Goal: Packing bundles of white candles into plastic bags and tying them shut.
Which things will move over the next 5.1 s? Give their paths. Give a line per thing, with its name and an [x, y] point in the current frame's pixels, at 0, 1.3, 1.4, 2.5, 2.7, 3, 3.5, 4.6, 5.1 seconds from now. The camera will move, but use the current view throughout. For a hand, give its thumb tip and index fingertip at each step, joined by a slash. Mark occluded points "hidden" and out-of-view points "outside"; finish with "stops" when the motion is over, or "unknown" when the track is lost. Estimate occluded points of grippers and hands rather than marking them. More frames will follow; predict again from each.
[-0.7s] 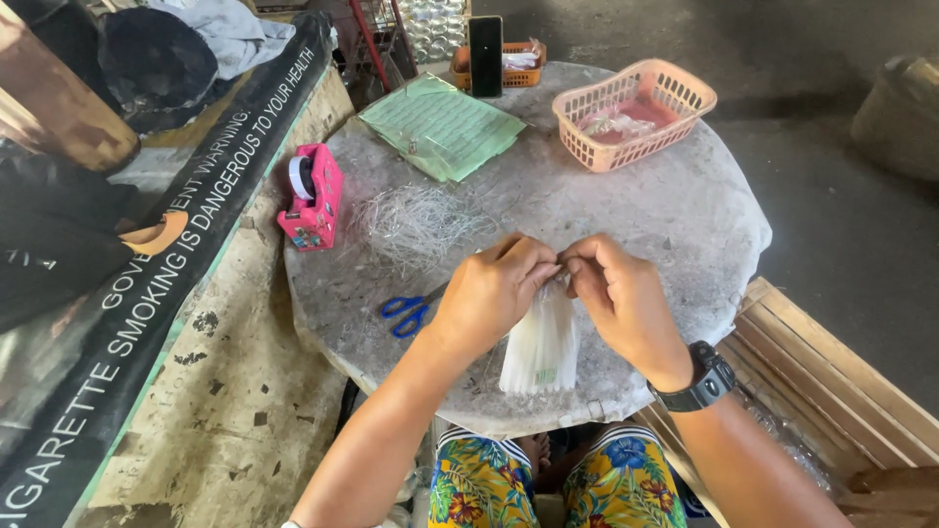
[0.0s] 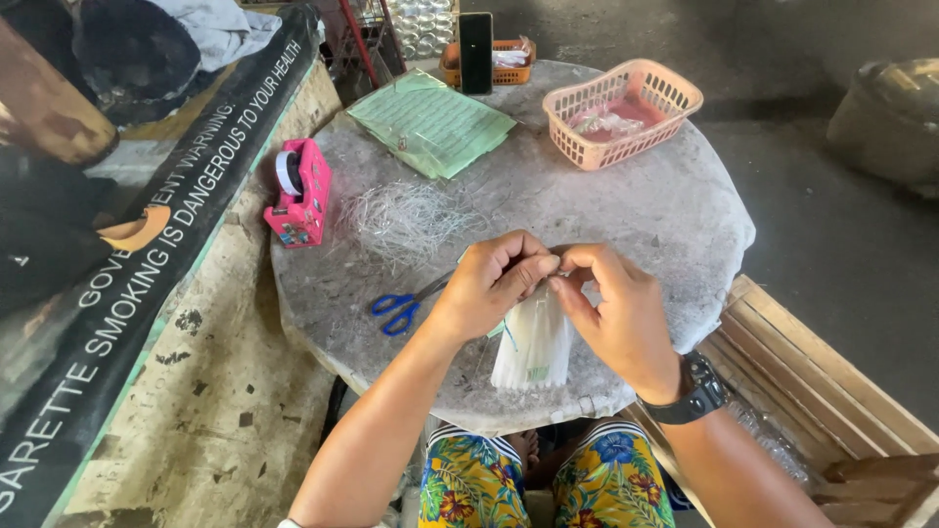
thin blue tying string: [555, 274] [555, 277] [562, 289] [553, 317] [547, 306] [559, 323] [542, 307] [564, 271] [570, 272]
left hand: [551, 259]/[550, 272] [527, 266]/[519, 267] [505, 256]/[494, 265] [495, 296]/[506, 300] [547, 291]/[551, 290] [534, 279]/[539, 289] [549, 278]/[551, 281] [551, 259]/[553, 272] [565, 270]/[559, 280]
right hand: [551, 276]/[563, 272] [600, 296]/[600, 321] [620, 303]/[618, 321] [566, 316]/[555, 323] [559, 313]/[549, 320] [558, 318]/[553, 323] [560, 258]/[559, 293] [577, 266]/[578, 271] [569, 275]/[577, 286]

